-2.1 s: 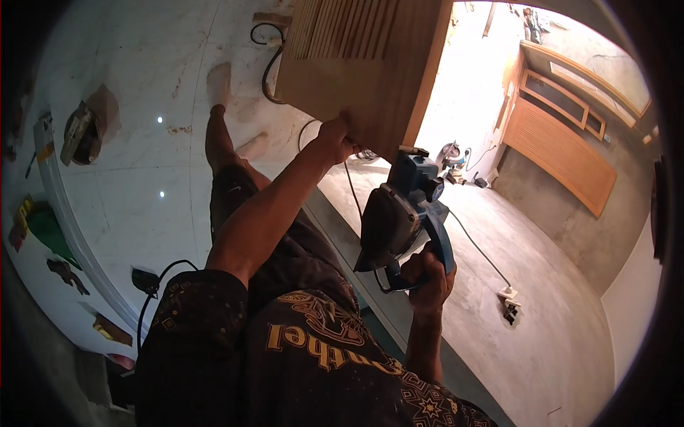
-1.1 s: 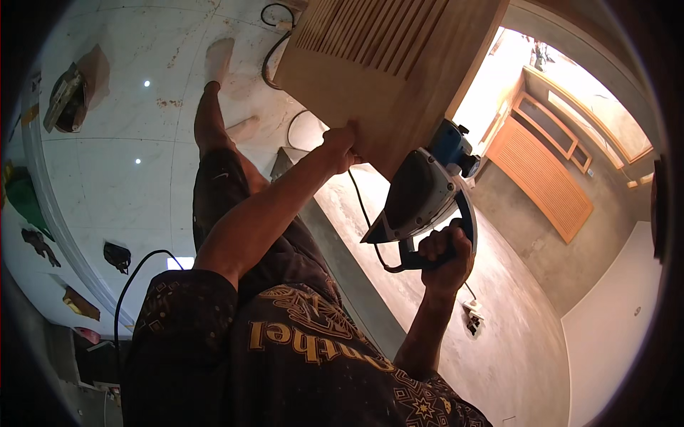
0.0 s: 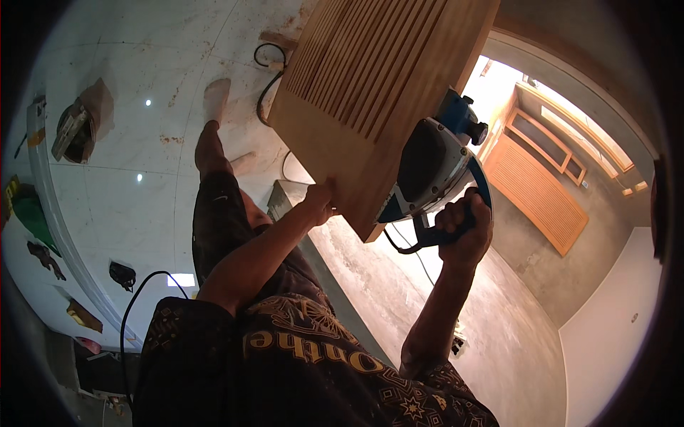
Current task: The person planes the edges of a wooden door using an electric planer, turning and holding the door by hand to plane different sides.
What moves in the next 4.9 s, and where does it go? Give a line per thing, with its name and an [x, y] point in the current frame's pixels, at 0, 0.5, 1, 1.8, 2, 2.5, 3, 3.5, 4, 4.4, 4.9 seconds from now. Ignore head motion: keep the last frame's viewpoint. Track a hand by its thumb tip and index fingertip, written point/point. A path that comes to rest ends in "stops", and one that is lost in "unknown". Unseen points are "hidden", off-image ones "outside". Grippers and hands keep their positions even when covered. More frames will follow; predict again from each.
slatted wooden door: [374, 85] [391, 41] [388, 47] [378, 147] [381, 152] [386, 129] [393, 87] [400, 48] outside [320, 18] [320, 18]
blue electric planer: [440, 165] [500, 60] outside [392, 297] [392, 295] [401, 278] [444, 216] [507, 109] [551, 29] [573, 2] hidden
left hand: [333, 170]/[342, 177] [338, 156]/[350, 166] [351, 161]/[356, 168] [354, 207]/[360, 206] [354, 209]/[363, 208] [355, 206]/[363, 204] [357, 185]/[368, 189] [368, 161]/[374, 171] [473, 166]/[465, 105] [517, 145]/[521, 117] [557, 39]/[548, 33]
right hand: [480, 193]/[467, 192] [542, 81]/[533, 83] [578, 4]/[573, 2] [407, 320]/[400, 324] [404, 317]/[398, 321] [418, 300]/[412, 303] [466, 249]/[458, 251] [535, 138]/[528, 137] [574, 49]/[569, 51] [590, 19]/[586, 20] unknown

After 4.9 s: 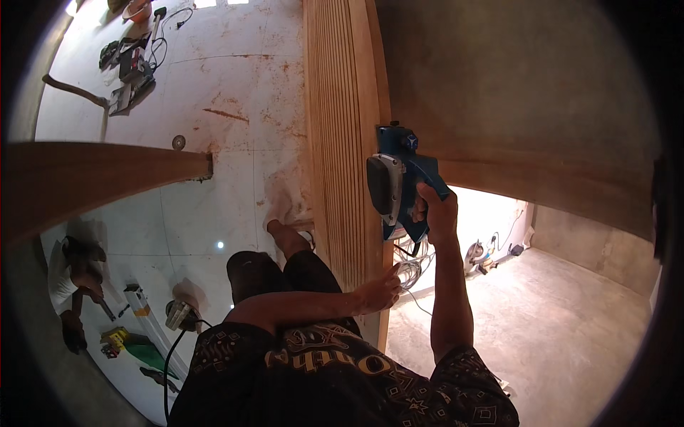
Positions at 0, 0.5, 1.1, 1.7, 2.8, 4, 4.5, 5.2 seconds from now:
blue electric planer: [400, 181] [404, 80] outside outside outside outside outside outside
left hand: [390, 296]/[389, 288] [401, 221]/[396, 217] [399, 106]/[398, 102] [382, 17]/[385, 16] outside outside outside outside
right hand: [419, 181]/[419, 189] [423, 78]/[423, 87] outside outside outside unknown

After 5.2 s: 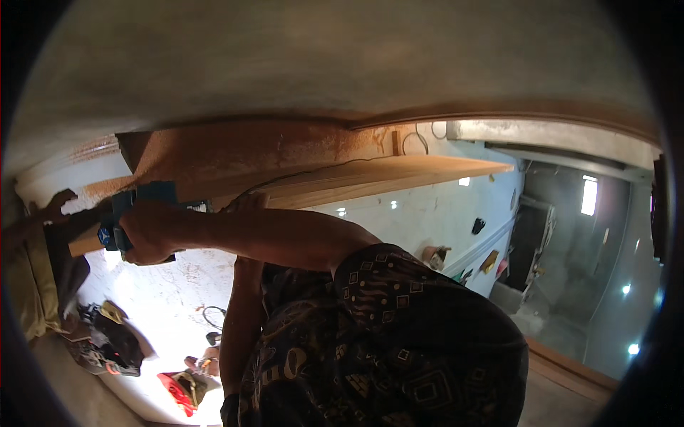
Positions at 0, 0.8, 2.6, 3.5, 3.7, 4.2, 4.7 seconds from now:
slatted wooden door: [310, 187] [369, 187] [475, 164] [489, 158] stops
blue electric planer: [144, 217] [428, 160] [564, 168] [543, 149] [542, 147] [539, 153] [535, 156]
left hand: [271, 213]/[263, 193] [337, 202]/[333, 180] [479, 160]/[479, 156] [487, 159]/[489, 155] stops
right hand: [137, 258]/[142, 241] [421, 262]/[400, 214] [572, 159]/[569, 161] [548, 156]/[545, 151] [547, 155]/[544, 150] [545, 160]/[542, 156] [541, 161]/[537, 157]

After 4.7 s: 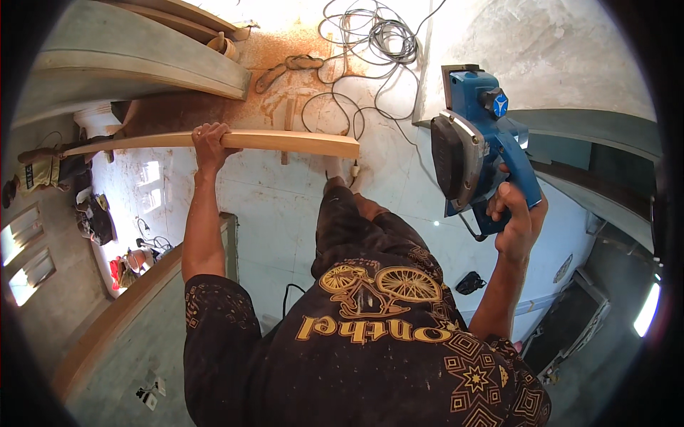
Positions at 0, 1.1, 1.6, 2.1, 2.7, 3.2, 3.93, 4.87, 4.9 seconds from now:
slatted wooden door: [198, 140] [185, 119] [168, 117] [186, 113] [184, 121] [185, 117] [206, 118] [240, 92] [240, 92]
blue electric planer: [479, 149] [402, 54] outside outside [417, 9] [428, 28] [396, 35] [325, 45] [324, 44]
left hand: [241, 145]/[231, 132] [222, 125]/[216, 119] [218, 121]/[211, 117] [220, 118]/[193, 138] [224, 124]/[199, 141] [236, 123]/[209, 139] [222, 121]/[201, 139] [226, 95]/[210, 114] [225, 94]/[209, 113]
right hand: [506, 181]/[501, 163] [422, 59]/[424, 56] outside outside [404, 3]/[407, 4] [419, 27]/[419, 26] [395, 39]/[394, 35] [329, 53]/[329, 48] [329, 53]/[328, 48]

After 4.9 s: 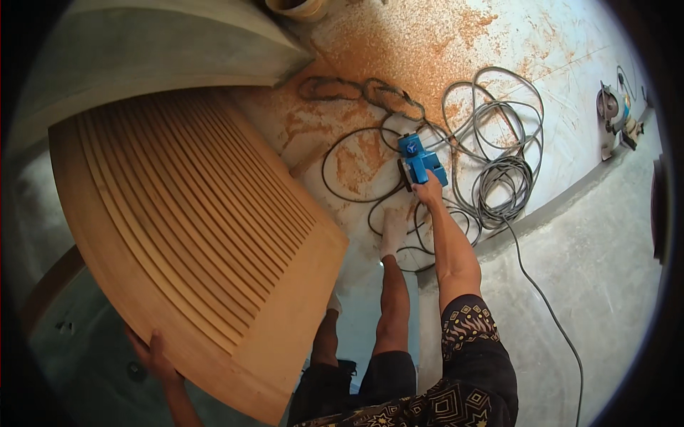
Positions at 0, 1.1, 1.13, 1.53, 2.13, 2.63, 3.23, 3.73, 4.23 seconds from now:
slatted wooden door: [198, 230] [108, 343] [111, 344] [99, 368] [154, 379] [155, 383] [138, 392] [93, 297] [83, 272]
blue electric planer: [420, 162] [420, 198] stops
left hand: [150, 330]/[129, 312] [161, 387]/[130, 354] [167, 384]/[130, 355] outside/[183, 412] [233, 373]/[235, 373] [230, 399]/[229, 393] outside/[183, 421] [117, 378]/[93, 364] [103, 358]/[90, 344]
right hand: [411, 182]/[419, 169] outside/[249, 419] outside outside [211, 421]/[197, 420] outside outside [245, 414]/[254, 405] [248, 396]/[263, 392]

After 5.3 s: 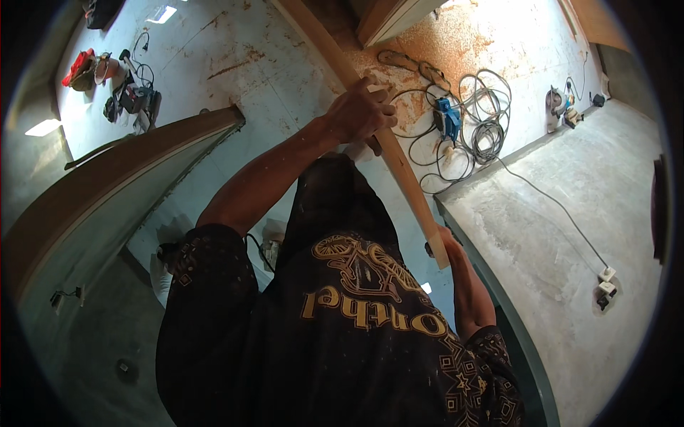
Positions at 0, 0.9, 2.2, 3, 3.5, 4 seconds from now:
slatted wooden door: [347, 80] [358, 61] [352, 66] [393, 101] [455, 202] [460, 225]
left hand: [380, 130]/[386, 120] [399, 127]/[406, 102] [391, 146]/[390, 118] [409, 148]/[411, 116] [446, 226]/[457, 204] [457, 244]/[450, 225]
right hand: [432, 215]/[424, 231] [444, 206]/[437, 221] [434, 214]/[425, 225] [450, 218]/[440, 217] [442, 246]/[437, 241] [446, 233]/[444, 228]

